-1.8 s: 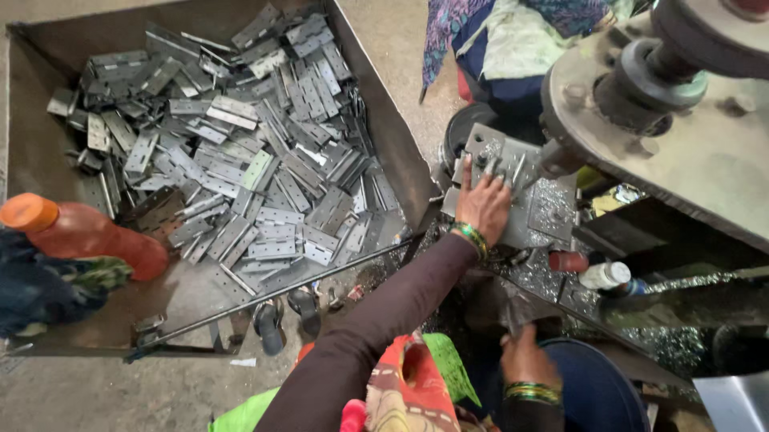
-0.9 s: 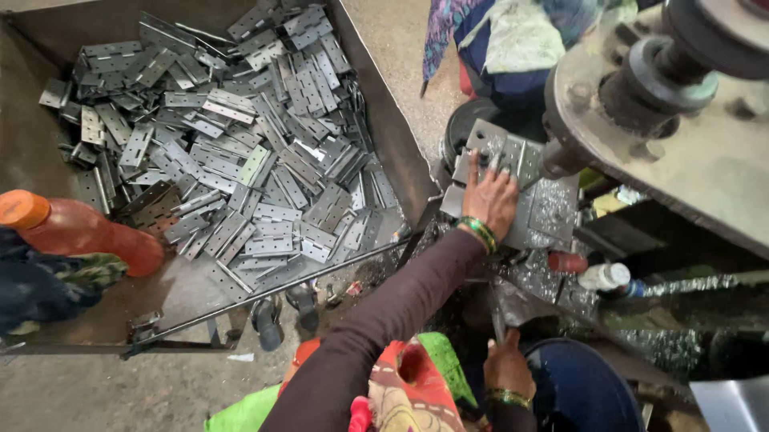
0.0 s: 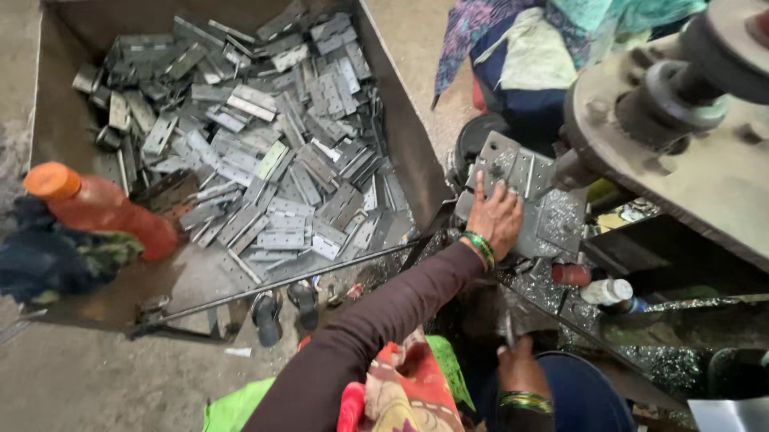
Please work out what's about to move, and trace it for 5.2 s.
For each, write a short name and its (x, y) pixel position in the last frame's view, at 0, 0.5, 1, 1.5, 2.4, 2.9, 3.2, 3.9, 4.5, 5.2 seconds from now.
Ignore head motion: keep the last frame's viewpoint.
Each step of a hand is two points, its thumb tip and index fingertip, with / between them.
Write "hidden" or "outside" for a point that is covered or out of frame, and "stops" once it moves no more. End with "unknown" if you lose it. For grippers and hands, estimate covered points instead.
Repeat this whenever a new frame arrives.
steel hinge: (520, 178) (524, 177) (506, 193) hidden hidden hidden hidden hidden hidden hidden
steel hinge: hidden hidden hidden (313, 200) (509, 228) (511, 215) (510, 208) (514, 192) stops
metal drill press lever: (509, 329) (496, 334) (520, 326) (523, 316) (515, 332) (495, 335) (516, 326) (514, 318) (507, 319) (500, 328)
left hand: (512, 220)/(516, 197) (509, 224)/(515, 200) (515, 236)/(512, 210) (344, 217)/(324, 195) (517, 270)/(514, 234) (516, 245)/(505, 214) (494, 242)/(504, 217) (505, 213)/(509, 199) (506, 216)/(508, 205) (508, 216)/(513, 205)
right hand: (502, 346)/(521, 342) (487, 352)/(506, 346) (512, 342)/(529, 334) (501, 322)/(514, 318) (505, 346)/(523, 341) (488, 356)/(506, 351) (509, 350)/(525, 345) (510, 338)/(526, 334) (504, 340)/(521, 338) (494, 344)/(514, 334)

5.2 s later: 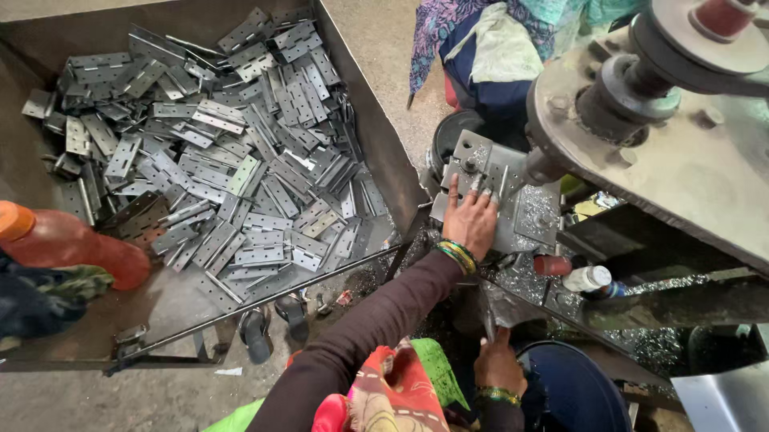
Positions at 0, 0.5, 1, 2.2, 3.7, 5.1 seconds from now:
steel hinge: (495, 188) (493, 187) (497, 173) (501, 207) (486, 207) (493, 197)
metal drill press lever: (489, 323) (493, 316) (503, 312) (505, 322) (511, 317) (487, 331)
left hand: (487, 212)/(490, 201) (491, 210)/(493, 196) (486, 202)/(491, 191) (498, 219)/(504, 205) (488, 235)/(485, 204) (479, 222)/(487, 205)
right hand: (484, 340)/(504, 328) (492, 340)/(510, 327) (501, 336)/(517, 328) (496, 334)/(514, 328) (508, 328)/(520, 321) (486, 348)/(500, 347)

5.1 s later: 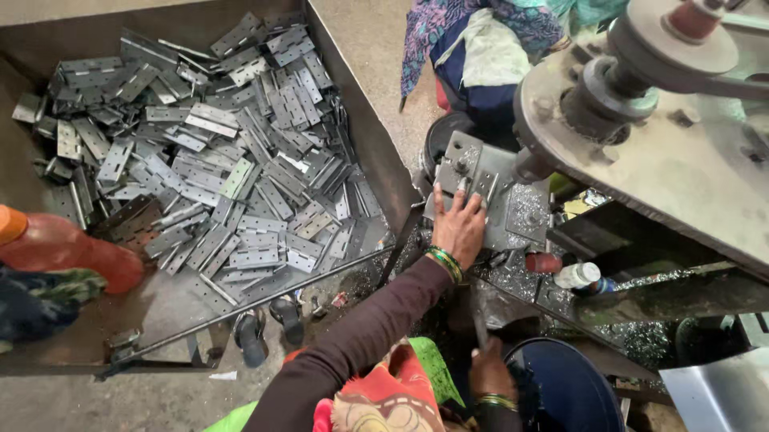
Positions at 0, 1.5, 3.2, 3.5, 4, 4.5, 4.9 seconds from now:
steel hinge: (484, 197) (488, 177) hidden hidden hidden hidden hidden
steel hinge: hidden hidden hidden hidden (249, 223) (279, 244) (408, 220)
metal drill press lever: (481, 329) (500, 329) (505, 313) hidden hidden hidden (489, 319)
left hand: (471, 221)/(479, 204) (481, 203)/(486, 186) (446, 264)/(454, 242) (299, 254)/(297, 231) (265, 239)/(266, 217) (280, 256)/(278, 241) (402, 235)/(418, 223)
right hand: (480, 346)/(493, 344) (494, 348)/(508, 343) (469, 327)/(483, 313) unknown

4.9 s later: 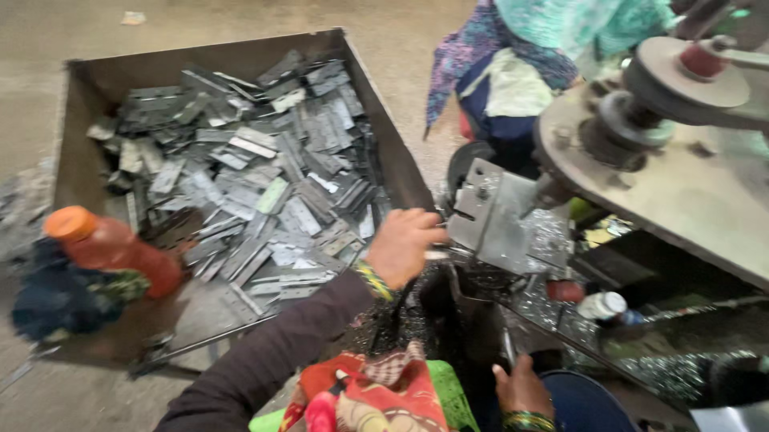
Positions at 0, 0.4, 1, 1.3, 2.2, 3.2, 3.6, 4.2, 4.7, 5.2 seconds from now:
steel hinge: (430, 240) (513, 246) (506, 235) (504, 237) (506, 218) (508, 201) (510, 200) (511, 197) (509, 201) (500, 206)
left hand: (424, 254)/(440, 243) (489, 274)/(491, 257) (514, 269)/(500, 234) (508, 270)/(499, 234) (497, 248)/(499, 230) (502, 225)/(506, 208) (499, 227)/(502, 218) (504, 223)/(504, 215) (504, 225)/(505, 216) (503, 238)/(500, 206)
right hand: (498, 368)/(522, 366) (498, 367)/(523, 365) (497, 366)/(517, 360) (510, 361)/(529, 353) (494, 370)/(515, 359) (509, 366)/(527, 360) (515, 362)/(529, 359) (500, 369)/(518, 361) (503, 369)/(521, 363) (498, 365)/(518, 355)

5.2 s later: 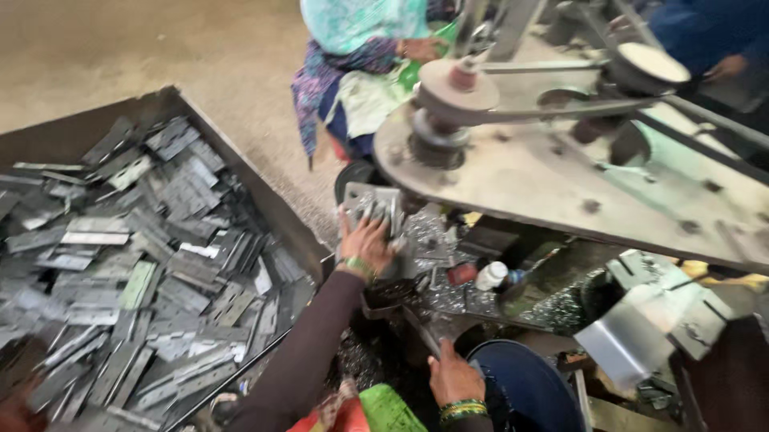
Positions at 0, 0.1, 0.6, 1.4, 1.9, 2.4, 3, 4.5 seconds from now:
steel hinge: (384, 218) (385, 234) (396, 253) (389, 245) (389, 242) (388, 241) (392, 229) (391, 208)
left hand: (396, 246)/(384, 219) (400, 268)/(385, 235) (389, 264)/(387, 245) (395, 271)/(384, 248) (391, 269)/(388, 249) (388, 269)/(387, 254) (389, 258)/(390, 240) (393, 235)/(392, 220)
right hand: (431, 363)/(445, 346) (430, 359)/(444, 344) (424, 351)/(440, 334) (438, 346)/(453, 338) (439, 363)/(452, 349) (433, 368)/(448, 347) (435, 363)/(450, 345) (429, 372)/(441, 356)

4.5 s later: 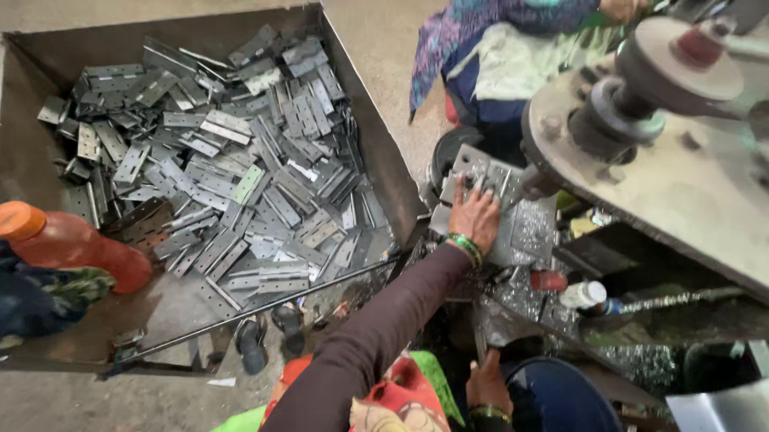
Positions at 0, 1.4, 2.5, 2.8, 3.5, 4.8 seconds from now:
steel hinge: hidden (295, 270) (502, 232) (504, 216) (506, 232) hidden
metal drill press lever: (481, 344) (506, 332) (511, 328) (510, 325) (510, 329) (483, 307)
left hand: (489, 215)/(493, 200) (293, 278)/(286, 268) (494, 266)/(484, 233) (500, 278)/(487, 227) (476, 258)/(496, 217) (112, 288)/(112, 265)
right hand: (474, 360)/(491, 351) (498, 335)/(510, 331) (508, 341)/(523, 343) (506, 339)/(523, 339) (502, 338)/(518, 336) (480, 323)/(495, 320)

